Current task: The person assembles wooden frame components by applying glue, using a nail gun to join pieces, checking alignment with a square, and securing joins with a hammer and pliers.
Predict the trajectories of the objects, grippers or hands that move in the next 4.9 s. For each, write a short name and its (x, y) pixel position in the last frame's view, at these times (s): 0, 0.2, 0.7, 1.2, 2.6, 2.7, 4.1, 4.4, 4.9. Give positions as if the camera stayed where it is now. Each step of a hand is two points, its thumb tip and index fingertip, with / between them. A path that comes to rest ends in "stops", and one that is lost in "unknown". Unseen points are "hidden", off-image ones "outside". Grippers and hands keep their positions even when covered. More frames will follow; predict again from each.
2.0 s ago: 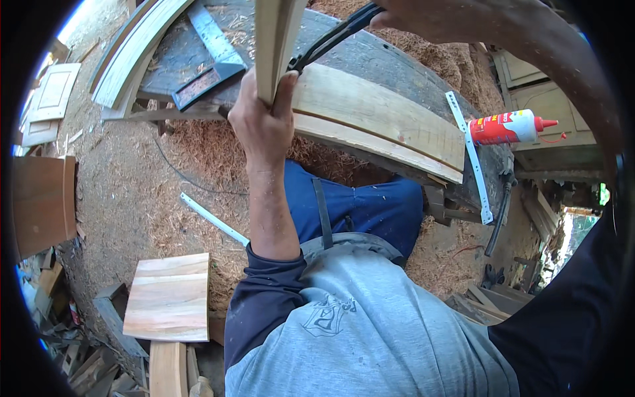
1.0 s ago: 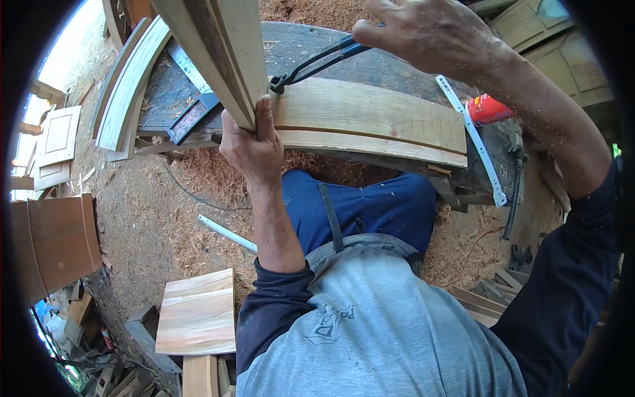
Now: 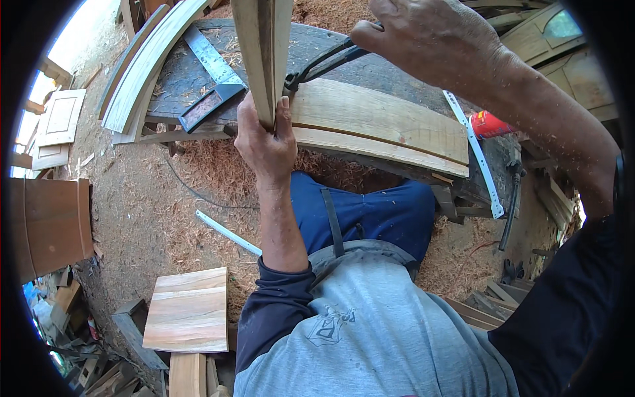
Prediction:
long black pincers with blue handles: (339, 55) (337, 51) (330, 43) (323, 56) (367, 59) (364, 59) (399, 93) stops
left hand: (285, 99)/(261, 89) (283, 100)/(263, 92) (283, 98)/(266, 97) (288, 96)/(266, 96) (287, 96)/(269, 101) (285, 97)/(267, 102) (279, 104)/(260, 107) stops
right hand: (389, 36)/(402, 29) (379, 26)/(398, 16) (367, 32)/(391, 7) (378, 49)/(403, 28) (414, 88)/(428, 89) (410, 84)/(424, 86) (286, 80)/(285, 74) (288, 87)/(287, 83) (285, 78)/(285, 74)

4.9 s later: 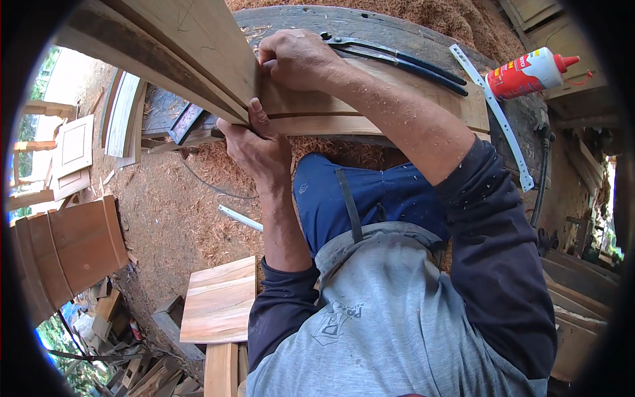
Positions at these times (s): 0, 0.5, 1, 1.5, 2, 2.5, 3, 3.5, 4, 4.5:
left hand: (256, 98)/(238, 107) (255, 97)/(239, 106) (255, 96)/(239, 106) (255, 97)/(237, 106) (245, 110)/(230, 100) (242, 110)/(227, 99) (245, 111)/(231, 103) stops
right hand: (265, 65)/(265, 62) (267, 74)/(266, 70) (268, 67)/(269, 63) (267, 66)/(263, 62) (265, 73)/(262, 69) (268, 66)/(266, 64) (264, 64)/(263, 63) (263, 77)/(263, 73) (273, 50)/(266, 48) (270, 69)/(268, 62)

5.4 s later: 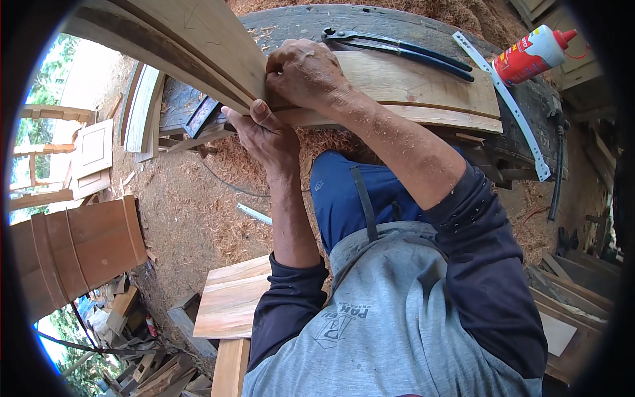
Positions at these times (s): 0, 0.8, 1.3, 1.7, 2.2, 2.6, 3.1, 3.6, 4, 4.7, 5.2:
long black pincers with blue handles: (399, 48) (384, 39) (369, 31) (334, 34) (326, 32) (319, 30) (312, 27) (303, 29) (300, 28) (294, 29) (404, 25)
left hand: (255, 101)/(239, 98) (279, 150)/(251, 125) (313, 54)/(348, 41) (289, 65)/(307, 45) (282, 65)/(303, 44) (279, 62)/(295, 46) (278, 59)/(293, 46) (270, 62)/(285, 46) (266, 63)/(279, 42) (236, 123)/(207, 117) (206, 116)/(193, 99)
right hand: (271, 78)/(274, 73) (427, 50)/(420, 37) (408, 31)/(405, 22) (360, 32)/(359, 20) (341, 27)/(349, 15) (359, 18)/(360, 7) outside outside (342, 20)/outside (329, 20)/outside (431, 46)/(442, 40)

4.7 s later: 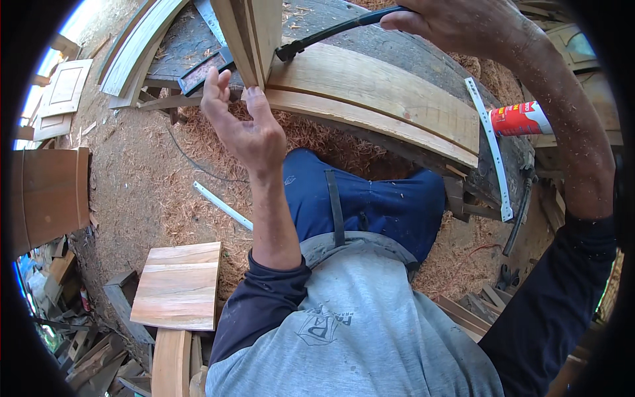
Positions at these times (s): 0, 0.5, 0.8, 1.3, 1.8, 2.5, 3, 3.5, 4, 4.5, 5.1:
long black pincers with blue handles: (357, 22) (429, 57) (438, 69) stops
steel try square with dark handle: (218, 52) (212, 68) (216, 80) (203, 103) (120, 81) (316, 171) (250, 88) (244, 88) (239, 90) (246, 94) (246, 94)
left hand: (249, 91)/(218, 73) (205, 74)/(198, 52) (198, 88)/(199, 65) (170, 154)/(169, 119) (94, 129)/(123, 93) (215, 235)/(191, 190) (262, 44)/(255, 41) (266, 48)/(255, 48) (272, 46)/(253, 35) (281, 51)/(259, 40) (282, 51)/(274, 47)
right hand: (397, 31)/(443, 28) (447, 83)/(455, 80) (415, 111)/(428, 92) (397, 137)/(417, 95) (250, 228)/(241, 186) (312, 240)/(298, 175) (241, 133)/(250, 101) (241, 129)/(246, 102) (247, 128)/(255, 99) (264, 131)/(259, 107) (261, 139)/(270, 110)

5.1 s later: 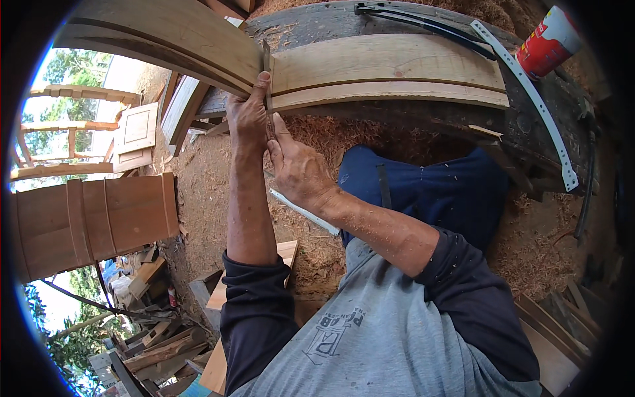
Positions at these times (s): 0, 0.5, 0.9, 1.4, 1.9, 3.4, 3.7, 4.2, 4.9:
steel try square with dark handle: (269, 109) (272, 121) (273, 92) (268, 82) (277, 86) (209, 104) stops
left hand: (266, 71)/(266, 69) (270, 72)/(257, 70) (279, 108)/(265, 111) (271, 118)/(269, 113) (280, 122)/(272, 115) (253, 49)/(248, 45) (257, 52)/(247, 41) (213, 86)/(240, 55) (239, 77)/(257, 57)
right hand: (273, 143)/(283, 118) (268, 145)/(274, 124) (270, 169)/(274, 164) (281, 61)/(260, 54) (286, 64)/(276, 62) (316, 47)/(314, 39) (285, 62)/(283, 56) (279, 67)/(282, 59) (445, 29)/(449, 15)

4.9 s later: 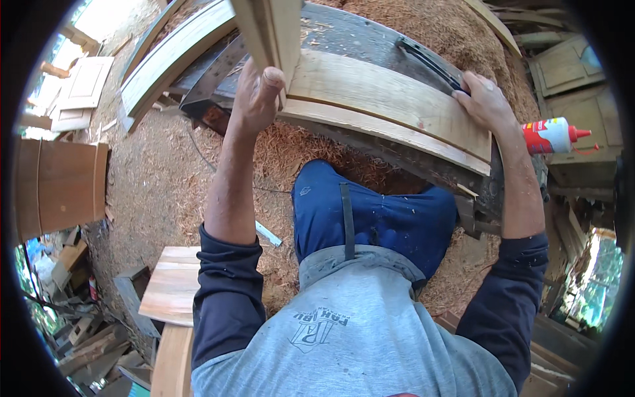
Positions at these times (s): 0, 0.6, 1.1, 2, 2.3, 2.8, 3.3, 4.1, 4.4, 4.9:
long black pincers with blue handles: (442, 71) (418, 72) (389, 58) (364, 5) (365, 7) (351, 16) (343, 27) (371, 54) (396, 66) (384, 71)
left hand: (274, 67)/(283, 48) (269, 64)/(291, 26) (276, 69)/(293, 27) (278, 72)/(293, 24) (277, 73)/(294, 23) (275, 71)/(292, 21) (273, 71)/(291, 21) (264, 84)/(292, 55) (267, 81)/(294, 57) (272, 74)/(291, 44)
right hand: (457, 91)/(465, 80) (462, 89)/(443, 88) (427, 57)/(408, 70) outside/(378, 15) (374, 3)/(389, 17) (365, 14)/(389, 21) (366, 22)/(394, 19) (407, 64)/(436, 54) (431, 73)/(436, 62) (413, 79)/(426, 90)

